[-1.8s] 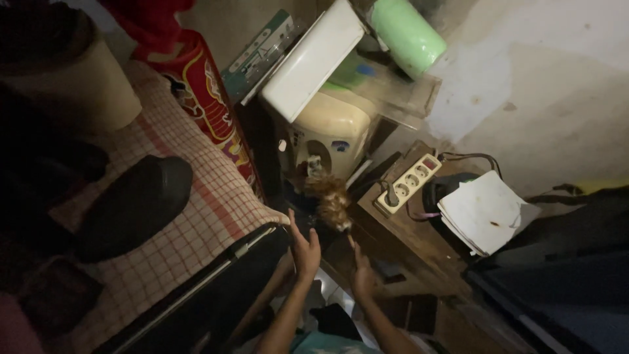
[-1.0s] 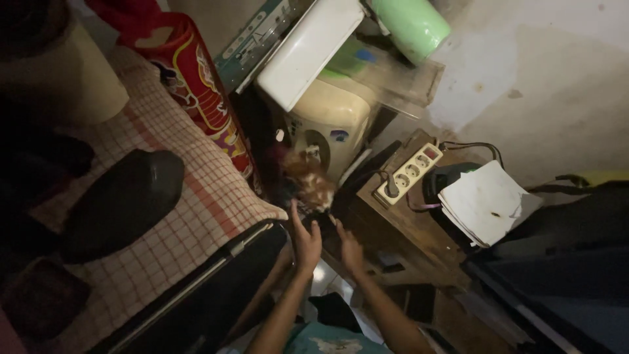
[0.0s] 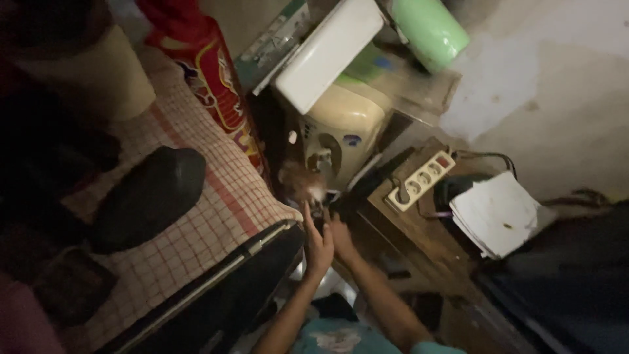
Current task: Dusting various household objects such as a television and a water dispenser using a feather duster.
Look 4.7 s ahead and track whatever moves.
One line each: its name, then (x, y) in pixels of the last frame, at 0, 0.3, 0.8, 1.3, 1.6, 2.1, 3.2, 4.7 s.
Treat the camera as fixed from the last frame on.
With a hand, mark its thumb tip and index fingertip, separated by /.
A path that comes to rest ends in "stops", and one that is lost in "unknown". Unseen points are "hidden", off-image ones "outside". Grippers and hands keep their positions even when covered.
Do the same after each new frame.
brown feather duster: (305, 185) (315, 198) (325, 211) (360, 178) (373, 151) (377, 143) (366, 166) (313, 174)
left hand: (325, 221)/(304, 199) (328, 221)/(306, 199) (332, 221)/(309, 199) (335, 220)/(312, 197) (338, 222)/(315, 199) (336, 223)/(315, 198) (336, 225)/(313, 201) (328, 239)/(306, 220)
right hand: (324, 223)/(325, 204) (331, 231)/(331, 215) (347, 262)/(346, 238) (344, 247)/(334, 245) (345, 195)/(334, 204) (348, 176)/(339, 183) (337, 197)/(330, 205) (340, 228)/(346, 228)

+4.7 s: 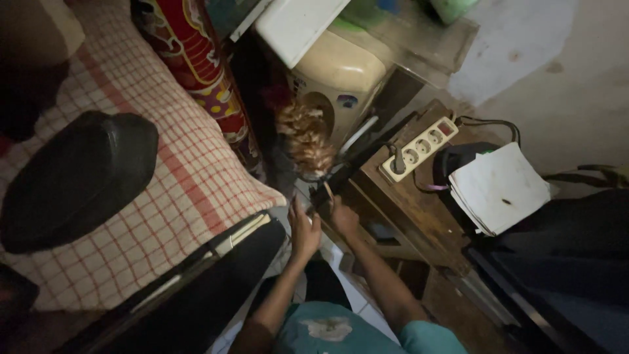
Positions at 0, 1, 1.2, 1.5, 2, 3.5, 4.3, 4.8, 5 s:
brown feather duster: (307, 141) (291, 120) (277, 107) (295, 136) (295, 145) (313, 174) (334, 189) (319, 181) (297, 210)
left hand: (317, 213)/(296, 192) (313, 210)/(293, 193) (316, 210)/(294, 191) (315, 207)/(295, 192) (314, 208)/(296, 189) (328, 197)/(306, 178) (353, 208)/(359, 217) (347, 225)/(351, 230) (341, 240)/(347, 249)
right hand: (331, 200)/(337, 200) (314, 188)/(320, 187) (311, 184)/(317, 182) (323, 190)/(327, 188) (303, 185)/(302, 195) (331, 216)/(334, 207) (344, 215)/(339, 213) (333, 248)/(329, 247) (332, 264)/(329, 261)

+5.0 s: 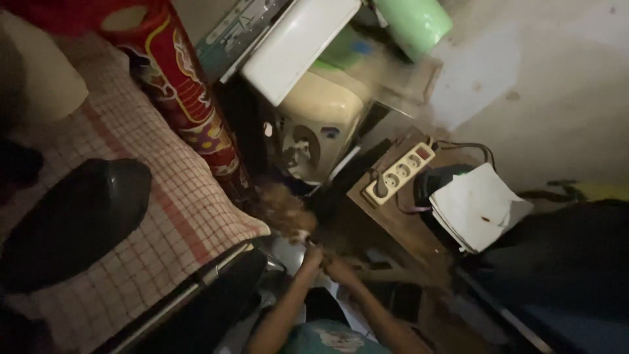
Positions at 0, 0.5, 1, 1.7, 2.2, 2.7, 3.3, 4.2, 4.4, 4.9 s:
brown feather duster: (286, 212) (311, 176) (308, 140) (326, 156) (278, 185) (284, 187) (279, 197) (262, 189) (265, 178) (291, 216)
left hand: (329, 238)/(335, 246) (340, 225)/(342, 223) (326, 201)/(332, 210) (327, 221)/(327, 228) (312, 230)/(307, 230) (322, 227)/(308, 216) (310, 206)/(306, 204) (282, 211)/(277, 203) (287, 210)/(280, 204) (308, 239)/(303, 225)
right hand: (321, 259)/(319, 259) (338, 250)/(339, 241) (324, 230)/(321, 222) (316, 245)/(317, 233) (307, 247)/(305, 243) (315, 247)/(316, 244) (305, 240)/(304, 238) (284, 220)/(278, 216) (288, 218)/(281, 211) (306, 252)/(298, 245)

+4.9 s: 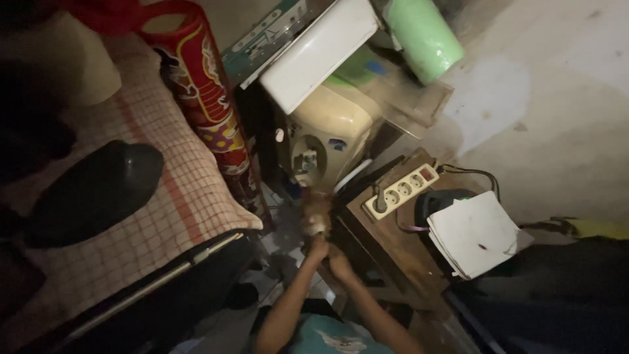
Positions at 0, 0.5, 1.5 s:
brown feather duster: (316, 210) (324, 205) (315, 163)
left hand: (331, 235)/(327, 221) (333, 240)/(332, 235) (328, 236)/(327, 238)
right hand: (326, 249)/(319, 241) (333, 253)/(332, 246) (321, 255)/(324, 238)

